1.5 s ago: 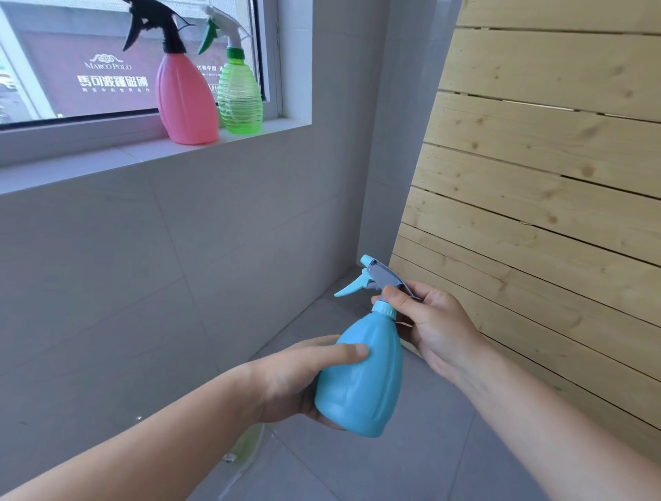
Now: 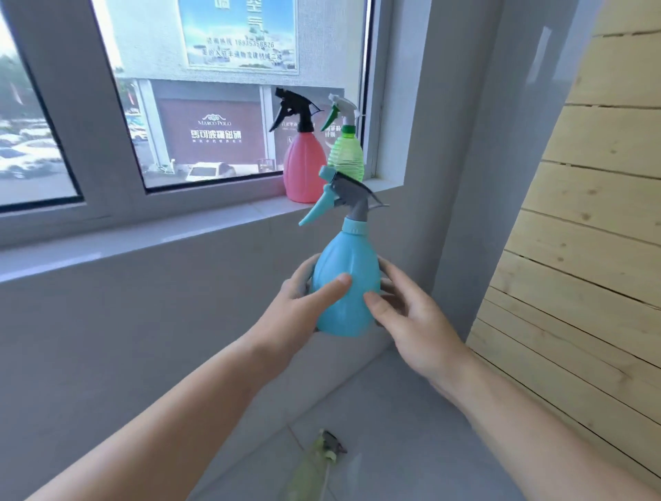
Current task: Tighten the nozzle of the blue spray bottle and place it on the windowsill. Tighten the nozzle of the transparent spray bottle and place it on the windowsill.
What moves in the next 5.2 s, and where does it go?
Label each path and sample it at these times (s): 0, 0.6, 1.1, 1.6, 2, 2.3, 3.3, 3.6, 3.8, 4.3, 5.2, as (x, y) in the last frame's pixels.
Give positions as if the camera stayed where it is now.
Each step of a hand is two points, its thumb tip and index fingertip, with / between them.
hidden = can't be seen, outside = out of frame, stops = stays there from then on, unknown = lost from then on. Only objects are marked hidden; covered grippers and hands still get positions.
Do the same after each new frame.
blue spray bottle: (346, 274) (245, 170) stops
transparent yellow-green bottle: (308, 475) (308, 475) (308, 475) (308, 475) (308, 475) (308, 475) (312, 466) (340, 436) (358, 408) (397, 429) (438, 457)
gray and pale green spray nozzle with tube: (332, 445) (332, 445) (332, 445) (332, 445) (332, 445) (332, 445) (343, 425) (391, 384) (444, 343) (613, 315) (515, 347)
left hand: (345, 277)/(345, 258) (242, 175)/(223, 169) (245, 168)/(227, 166) (236, 163)/(203, 158) (298, 354)/(286, 360) (308, 452)/(286, 446) (326, 460)/(310, 453) (351, 435)/(339, 414) (371, 416)/(360, 383) (413, 456)/(399, 395) (455, 485)/(439, 418)
right hand: (365, 291)/(367, 252) (252, 176)/(260, 147) (253, 181)/(262, 149) (279, 190)/(288, 173) (345, 366)/(344, 368) (335, 432)/(339, 438) (339, 429)/(343, 434) (389, 389)/(392, 393) (441, 350)/(437, 352) (611, 327)/(607, 328) (515, 365)/(506, 357)

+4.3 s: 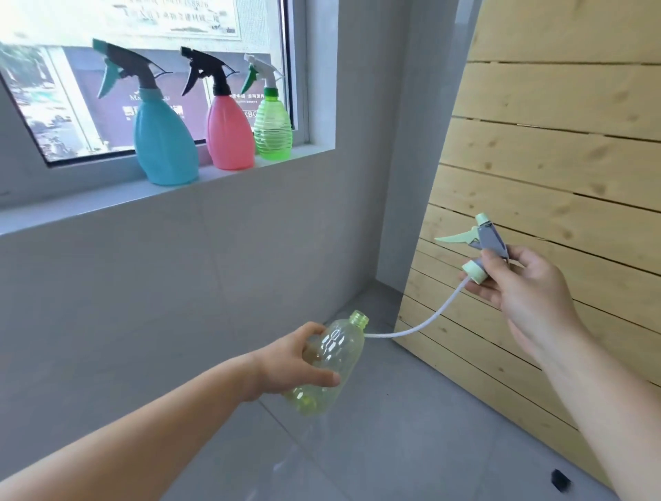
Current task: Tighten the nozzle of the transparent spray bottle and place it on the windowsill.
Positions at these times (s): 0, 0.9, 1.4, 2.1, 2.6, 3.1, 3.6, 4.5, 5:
transparent yellow-green bottle: (328, 364) (361, 379) (357, 385) (360, 387) (356, 383) (354, 386) (352, 378) (356, 377) (352, 363)
gray and pale green spray nozzle with tube: (487, 242) (421, 279) (397, 292) (398, 290) (396, 289) (392, 292) (391, 289) (392, 283) (385, 273)
left hand: (339, 380)/(331, 336) (370, 395)/(364, 349) (369, 390)/(368, 360) (371, 388)/(375, 362) (370, 383)/(375, 361) (367, 385)/(370, 364) (364, 381)/(366, 356) (367, 379)/(372, 354) (369, 368)/(367, 337)
right hand: (485, 251)/(482, 252) (418, 293)/(414, 289) (396, 303)/(387, 302) (381, 309)/(384, 308) (380, 315)/(383, 308) (369, 308)/(381, 312) (375, 317)/(374, 305) (382, 313)/(380, 302) (379, 300)/(378, 297)

